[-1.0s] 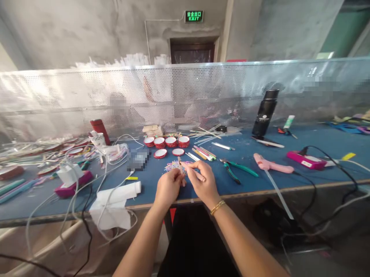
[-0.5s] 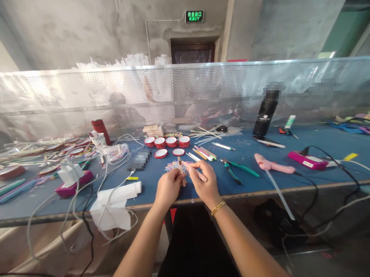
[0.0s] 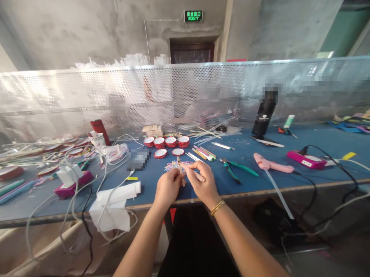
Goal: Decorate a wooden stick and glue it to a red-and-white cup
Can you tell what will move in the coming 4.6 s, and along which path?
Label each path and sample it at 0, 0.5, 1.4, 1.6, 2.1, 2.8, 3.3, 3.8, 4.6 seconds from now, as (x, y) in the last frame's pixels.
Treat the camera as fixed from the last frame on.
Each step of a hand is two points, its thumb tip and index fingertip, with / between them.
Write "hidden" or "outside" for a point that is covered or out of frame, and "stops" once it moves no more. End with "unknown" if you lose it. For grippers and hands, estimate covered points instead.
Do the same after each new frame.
wooden stick: (180, 166) (180, 167) (179, 166) (177, 165) (174, 164) stops
left hand: (183, 174)/(182, 183) (183, 174)/(182, 182) (183, 172)/(182, 180) (182, 171)/(182, 178) (180, 169)/(181, 176) (178, 170)/(180, 170) (178, 168)/(180, 174) stops

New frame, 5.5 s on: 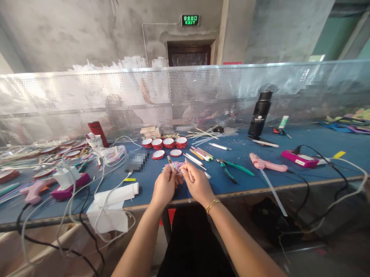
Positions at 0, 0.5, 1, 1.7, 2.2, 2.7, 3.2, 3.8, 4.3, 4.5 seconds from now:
peach marker: (189, 171) (189, 171) (189, 171) (189, 171) (188, 170) (208, 164) (208, 163) (190, 167) stops
right hand: (182, 169)/(180, 172) (182, 169)/(180, 172) (182, 169)/(180, 172) (182, 169)/(180, 172) (180, 171)/(179, 171) (203, 176)/(202, 171) (205, 173)/(201, 170) (182, 173)/(181, 170) (181, 174)/(180, 172) (183, 173)/(180, 166)

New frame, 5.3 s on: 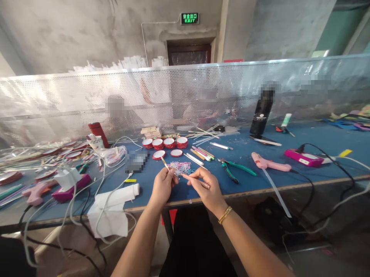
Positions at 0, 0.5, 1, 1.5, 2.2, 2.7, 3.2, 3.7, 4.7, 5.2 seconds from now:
wooden stick: (166, 165) (168, 165) (171, 164) (167, 164) (172, 164) (174, 165) (175, 165) (174, 164) stops
peach marker: (194, 180) (191, 177) (192, 178) (192, 176) (197, 158) (196, 152) hidden hidden hidden (198, 157)
left hand: (174, 168)/(176, 178) (175, 169)/(176, 179) (178, 170)/(178, 179) (175, 167)/(177, 170) (177, 170)/(178, 177) stops
right hand: (191, 177)/(190, 182) (189, 176)/(188, 178) (190, 175)/(189, 178) (187, 177)/(183, 175) (204, 168)/(196, 165) (201, 166)/(199, 157) (200, 161)/(197, 152) (200, 162)/(197, 156) (197, 164)/(195, 156) (223, 141)/(223, 142)

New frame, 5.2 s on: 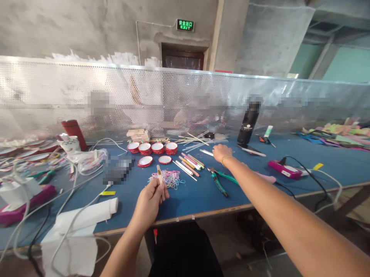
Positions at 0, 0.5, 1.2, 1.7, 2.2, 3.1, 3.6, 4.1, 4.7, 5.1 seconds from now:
wooden stick: (160, 175) (161, 175) (148, 189) (119, 175) (162, 194) (157, 174) (167, 178) (169, 183) stops
gray-blue marker: (212, 154) (212, 152) (169, 204) (194, 218) (190, 196) (184, 187) (190, 182) (185, 184) stops
left hand: (164, 183)/(166, 193) (165, 183)/(166, 192) (161, 191)/(164, 190) (136, 175)/(140, 176) (175, 195)/(178, 192) (162, 177)/(165, 179) (170, 185)/(170, 194) (172, 190)/(173, 202) (173, 195)/(171, 205) (172, 194)/(169, 203)
right hand: (214, 150)/(214, 151) (214, 153)/(215, 152) (171, 208)/(175, 218) (191, 228)/(190, 230) (177, 197)/(180, 198) (187, 180)/(177, 177) (184, 178)/(181, 178) (173, 187)/(177, 181) (174, 186)/(179, 179) (175, 182)/(179, 179)

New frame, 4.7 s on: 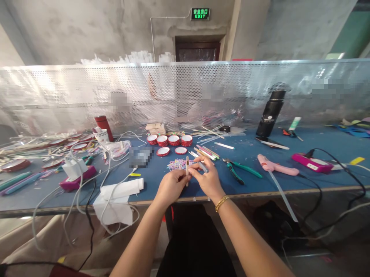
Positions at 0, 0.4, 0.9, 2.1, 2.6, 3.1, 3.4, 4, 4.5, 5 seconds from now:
gray-blue marker: (203, 166) (202, 166) (207, 166) (203, 176) stops
right hand: (190, 168)/(195, 163) (192, 165)/(195, 163) (199, 163)/(195, 159) (195, 168)/(193, 167) (197, 170)/(196, 175) stops

